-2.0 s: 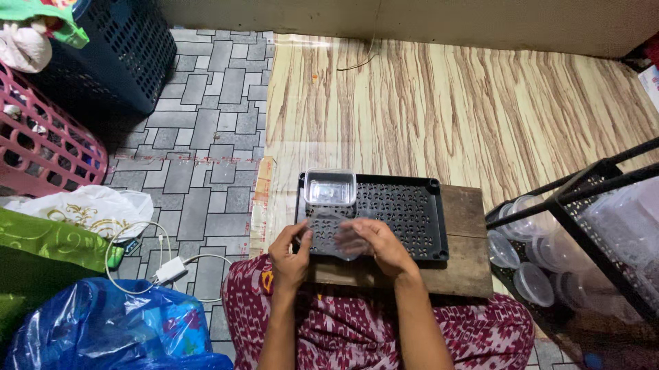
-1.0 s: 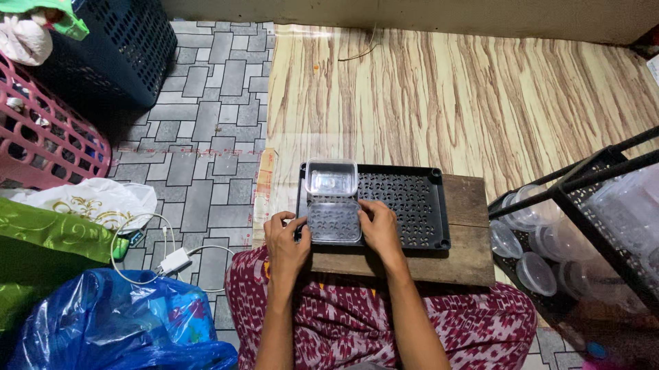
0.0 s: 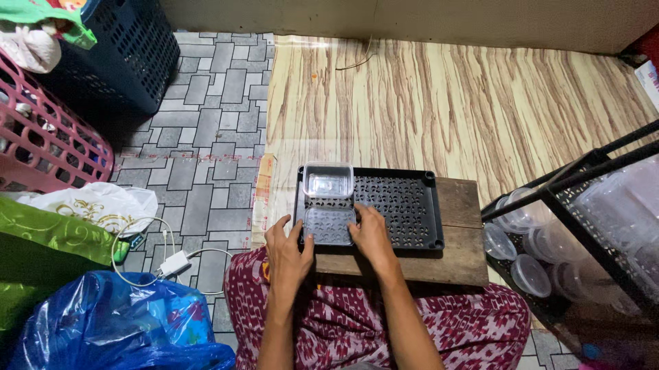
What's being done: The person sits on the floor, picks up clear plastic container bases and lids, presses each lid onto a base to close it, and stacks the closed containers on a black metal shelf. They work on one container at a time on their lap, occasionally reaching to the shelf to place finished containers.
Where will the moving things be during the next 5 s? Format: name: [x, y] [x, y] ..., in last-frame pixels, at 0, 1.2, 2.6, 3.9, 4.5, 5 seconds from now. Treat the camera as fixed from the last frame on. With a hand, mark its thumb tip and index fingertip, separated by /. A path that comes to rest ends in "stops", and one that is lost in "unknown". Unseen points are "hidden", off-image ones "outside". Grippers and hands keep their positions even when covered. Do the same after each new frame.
small clear lidded plastic container: hidden hidden [397, 237] [366, 248] stops
left hand: [309, 236]/[300, 220] [545, 208]/[561, 186] [380, 240]/[373, 213] [378, 249]/[340, 222] [388, 247]/[339, 221] [382, 251]/[341, 219]
right hand: [351, 224]/[357, 204] [607, 228]/[629, 225] [421, 248]/[429, 238] [386, 239]/[379, 239] [383, 241]/[376, 241] [384, 246]/[373, 244]

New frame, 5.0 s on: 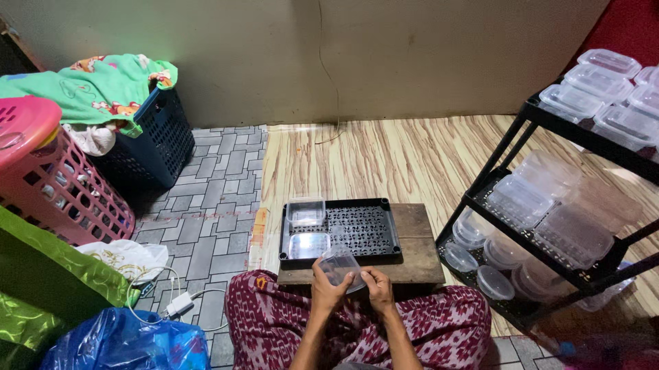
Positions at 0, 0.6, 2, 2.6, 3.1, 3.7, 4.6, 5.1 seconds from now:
left hand: [357, 267]/[322, 247] [354, 267]/[322, 249] [348, 269]/[320, 245] [353, 265]/[337, 247] [346, 262]/[338, 248] [346, 260]/[339, 248] [338, 258]/[337, 251] [339, 258]/[339, 251]
right hand: [359, 265]/[351, 266] [356, 269]/[357, 274] [360, 268]/[362, 263] [354, 263]/[360, 260] [347, 257]/[351, 253] [349, 255]/[352, 256] [354, 268]/[357, 262] [356, 265]/[358, 265]

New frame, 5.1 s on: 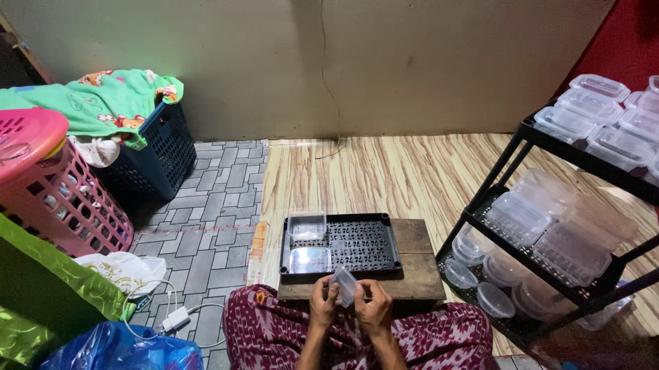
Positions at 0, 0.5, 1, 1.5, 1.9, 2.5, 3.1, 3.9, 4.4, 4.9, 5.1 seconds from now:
left hand: [340, 273]/[339, 266] [340, 272]/[339, 267] [331, 264]/[337, 268] [322, 266]/[344, 276] [344, 277]/[336, 260] [347, 272]/[344, 266] [345, 273]/[343, 267] [343, 271]/[342, 264] [346, 273]/[342, 264] [343, 268]/[342, 264] [345, 265]/[344, 261]

